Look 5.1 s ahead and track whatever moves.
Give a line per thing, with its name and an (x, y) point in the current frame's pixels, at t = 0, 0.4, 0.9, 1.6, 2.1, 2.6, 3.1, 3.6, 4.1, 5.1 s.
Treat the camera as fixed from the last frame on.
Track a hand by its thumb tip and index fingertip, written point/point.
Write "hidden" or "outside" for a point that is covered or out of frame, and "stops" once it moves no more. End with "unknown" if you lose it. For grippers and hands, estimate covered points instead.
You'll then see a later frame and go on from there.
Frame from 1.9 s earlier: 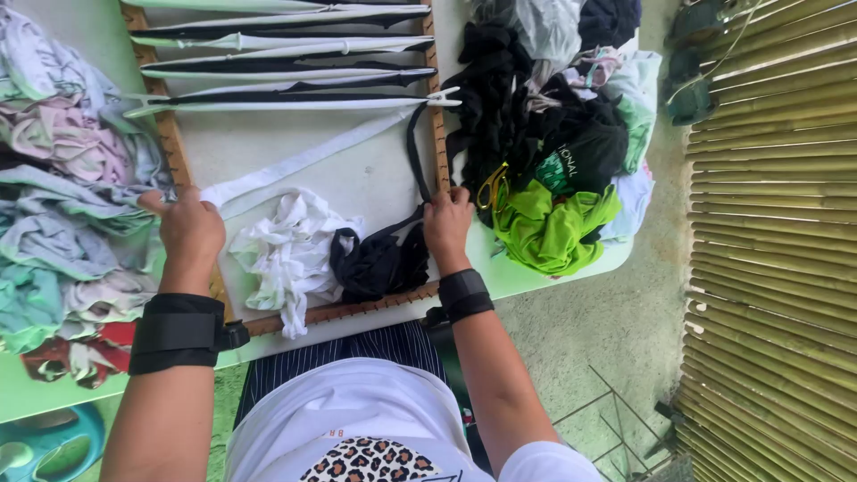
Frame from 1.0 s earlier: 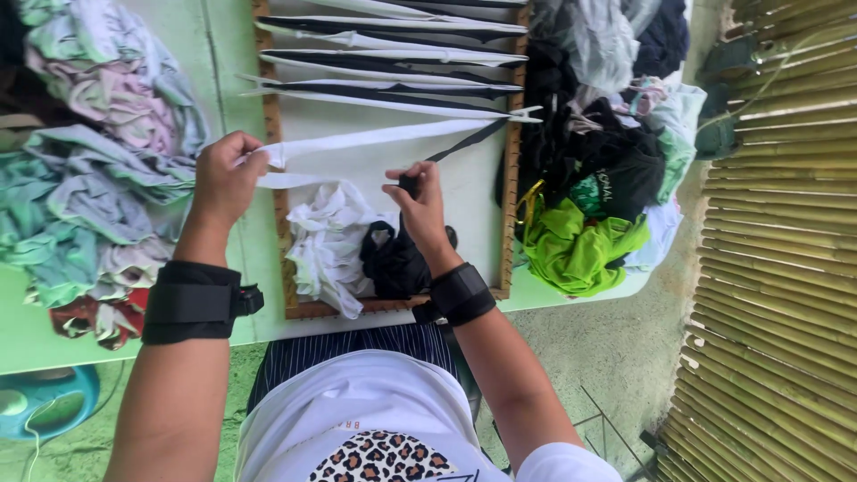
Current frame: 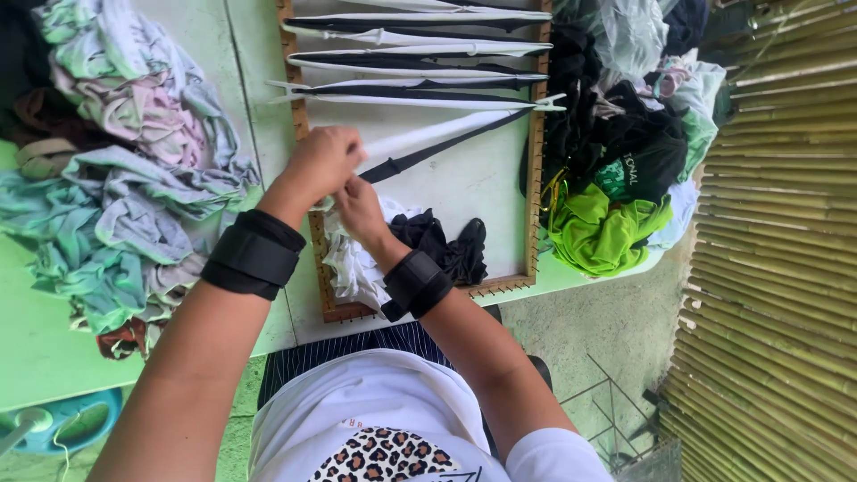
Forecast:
white fabric strip: (348, 254) (356, 250) (359, 243) (370, 232) (351, 237) (367, 236) (369, 234) (364, 244) stops
black fabric strip: (442, 244) (454, 239) (460, 244) (477, 233) (459, 231) (472, 233) (481, 234) (446, 243) (402, 213) (403, 216)
left hand: (364, 151)/(355, 148) (343, 143)/(356, 156) (345, 99)/(340, 96) (336, 142)/(332, 131) (321, 154)/(343, 140) (314, 154)/(308, 141) (309, 146)/(307, 136) (325, 188)/(325, 165) (180, 162)/(175, 159) (299, 138)/(300, 127)
right hand: (333, 176)/(325, 184) (348, 196)/(332, 197) (382, 234)/(376, 234) (409, 149)/(399, 159) (347, 165)/(344, 167) (381, 152)/(383, 156) (348, 147)/(349, 138) (404, 120)/(397, 113) (363, 152)/(363, 142) (352, 149)/(359, 131)

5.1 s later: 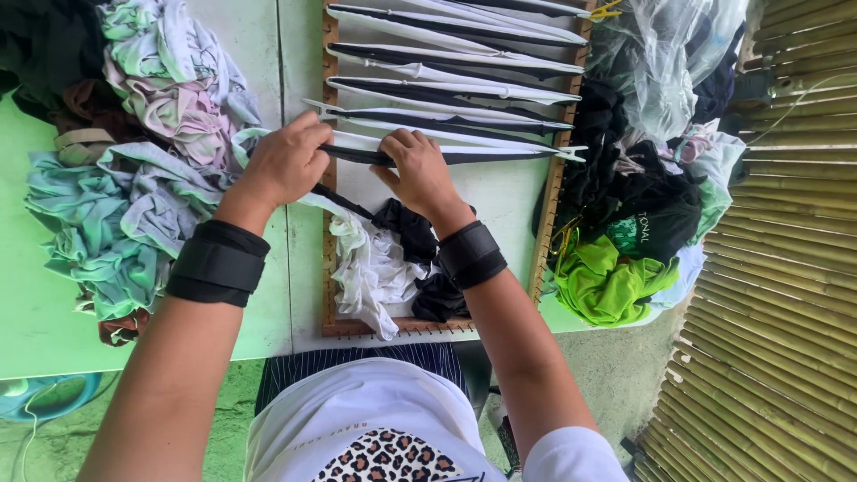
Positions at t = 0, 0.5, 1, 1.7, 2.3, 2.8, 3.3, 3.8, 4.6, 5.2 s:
black fabric strip: (412, 238) (417, 241) (416, 244) (433, 295) (433, 292) (435, 288) (436, 290) (435, 290) (433, 295) (439, 252)
white clothespin: (323, 110) (323, 110) (323, 110) (323, 110) (323, 110) (323, 110) (323, 110) (313, 141) (302, 178) (329, 141)
left hand: (324, 151)/(326, 142) (318, 147)/(316, 133) (312, 146)/(307, 140) (317, 167)/(316, 164) (341, 175)/(332, 172) (345, 197)/(342, 203) (348, 205)/(348, 202) (316, 161)/(324, 129) (305, 180)/(318, 164) (336, 220)/(317, 213)
right hand: (373, 169)/(382, 152) (378, 163)/(386, 159) (365, 160)/(360, 136) (339, 163)/(335, 159) (339, 166)/(336, 162) (346, 176)/(344, 157) (344, 186)/(354, 180) (358, 179)/(360, 163) (361, 175)/(358, 162) (488, 191)/(498, 179)

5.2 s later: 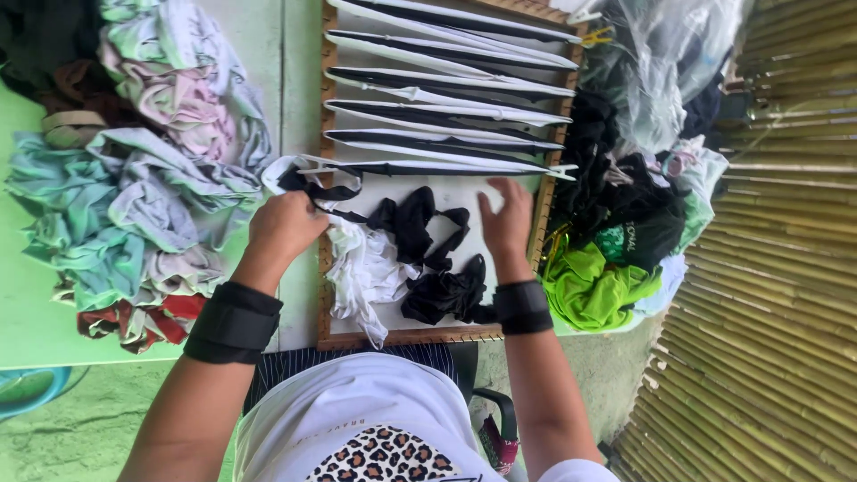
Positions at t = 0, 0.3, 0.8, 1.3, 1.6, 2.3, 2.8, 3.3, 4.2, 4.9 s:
wooden peg loom frame: (445, 161) (435, 161) (417, 126) (423, 137) stops
white fabric strip: (362, 268) (358, 266) (338, 257) (341, 256) (350, 260) (421, 253) (410, 248) (414, 239) (439, 246) (346, 251)
black fabric strip: (428, 254) (427, 253) (409, 246) (411, 272) (431, 223) (454, 258) (432, 276) (441, 270) (439, 270) (449, 269)
left hand: (326, 220)/(307, 213) (327, 219)/(305, 201) (292, 177)/(271, 159) (265, 157)/(254, 146) (292, 133)/(274, 102) (400, 249)/(408, 241) (400, 196)/(400, 193) (403, 200)/(404, 197) (499, 196)/(491, 189) (492, 172)/(489, 173)
right hand: (479, 195)/(489, 184) (522, 264)/(544, 254) (514, 230)/(526, 223) (358, 217)/(347, 205) (346, 212)/(344, 208) (491, 233)/(491, 211) (443, 190)/(449, 176) (519, 184)/(520, 174) (522, 155)/(514, 168) (513, 173)/(514, 165)

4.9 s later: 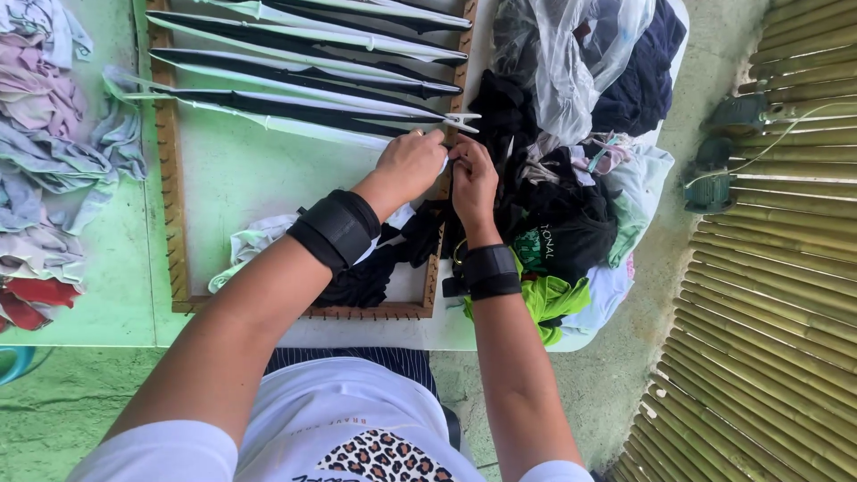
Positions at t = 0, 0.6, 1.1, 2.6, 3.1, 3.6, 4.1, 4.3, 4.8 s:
white fabric strip: (261, 238) (257, 242) (358, 244) (260, 250) (264, 246) stops
left hand: (432, 160)/(431, 162) (435, 159)/(431, 156) (435, 159)/(424, 159) (434, 148)/(437, 150) (450, 150)/(451, 151) (449, 146)/(451, 147) (447, 148)/(450, 149) (449, 148)/(450, 149) (436, 150)/(437, 154)
right hand: (457, 162)/(457, 153) (468, 162)/(461, 164) (464, 167)/(469, 150) (461, 154)/(464, 158) (461, 162)/(471, 155) (454, 171)/(458, 172) (450, 165)/(453, 163) (433, 184)/(435, 179) (435, 196)/(432, 194)

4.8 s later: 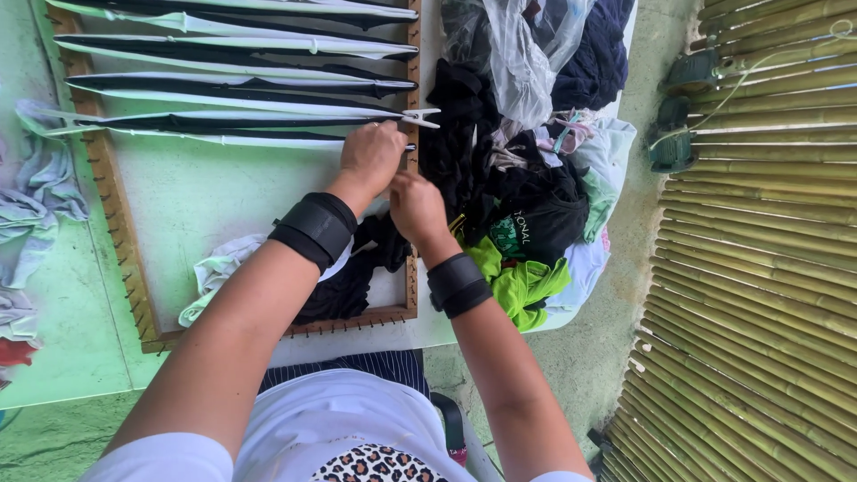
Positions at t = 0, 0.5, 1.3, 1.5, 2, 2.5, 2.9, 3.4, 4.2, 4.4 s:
white fabric strip: (228, 264) (224, 266) (226, 269) (226, 270) (237, 259) (268, 253) (250, 252) (217, 280) (221, 256) (229, 254)
black fabric strip: (356, 268) (356, 266) (356, 271) (363, 267) (365, 254) (349, 240) (338, 245) (331, 241) (341, 257) (333, 259)
white clothespin: (420, 118) (418, 118) (418, 149) (408, 131) stops
left hand: (392, 145)/(394, 148) (393, 140)/(397, 147) (394, 137)/(399, 127) (388, 171)/(377, 154) (353, 204)/(349, 189) (263, 218)/(249, 197) (187, 210)/(183, 214) (164, 213)/(164, 208) (165, 183)/(150, 150) (162, 196)/(155, 180)
right hand: (398, 192)/(393, 190) (439, 132)/(428, 102) (436, 164)/(429, 133) (430, 179)/(433, 163) (425, 205)/(425, 189) (385, 204)/(380, 188) (351, 201)/(357, 178) (191, 254)/(178, 242) (389, 255)/(396, 215) (346, 225)/(350, 198)

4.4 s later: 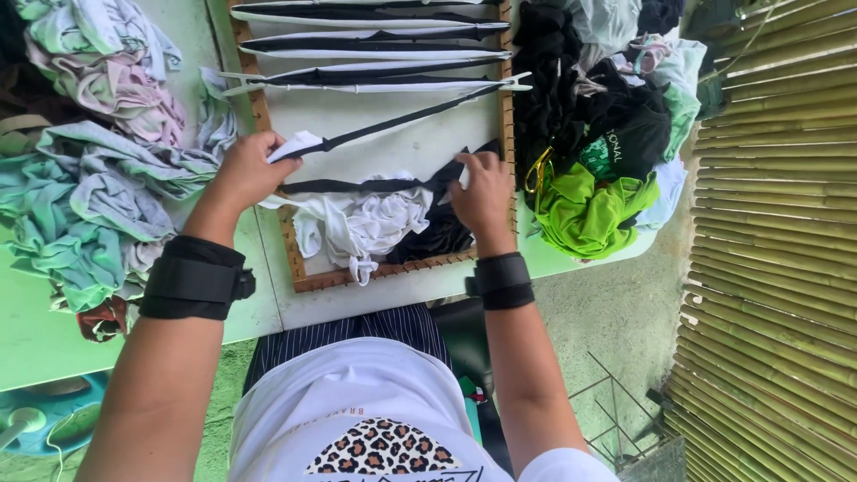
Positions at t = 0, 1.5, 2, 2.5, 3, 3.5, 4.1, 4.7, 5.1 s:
white fabric strip: (354, 218) (391, 216) (394, 216) (402, 220) (407, 220) (340, 235) (353, 233) stops
black fabric strip: (442, 217) (458, 206) (464, 203) (473, 208) (472, 209) (469, 202) (476, 190) (479, 188) (484, 192)
left hand: (299, 166)/(289, 153) (321, 136)/(321, 130) (262, 134)/(256, 140) (293, 148)/(280, 142) (287, 144)/(276, 145) (270, 123)/(262, 123) (268, 130)/(268, 123) (275, 143)/(270, 151) (306, 149)/(301, 156)
right hand: (456, 183)/(459, 157) (318, 191)/(326, 183) (310, 166)/(302, 170) (251, 176)/(242, 154) (250, 181)/(258, 185) (292, 129)/(281, 98) (289, 133)/(283, 124) stops

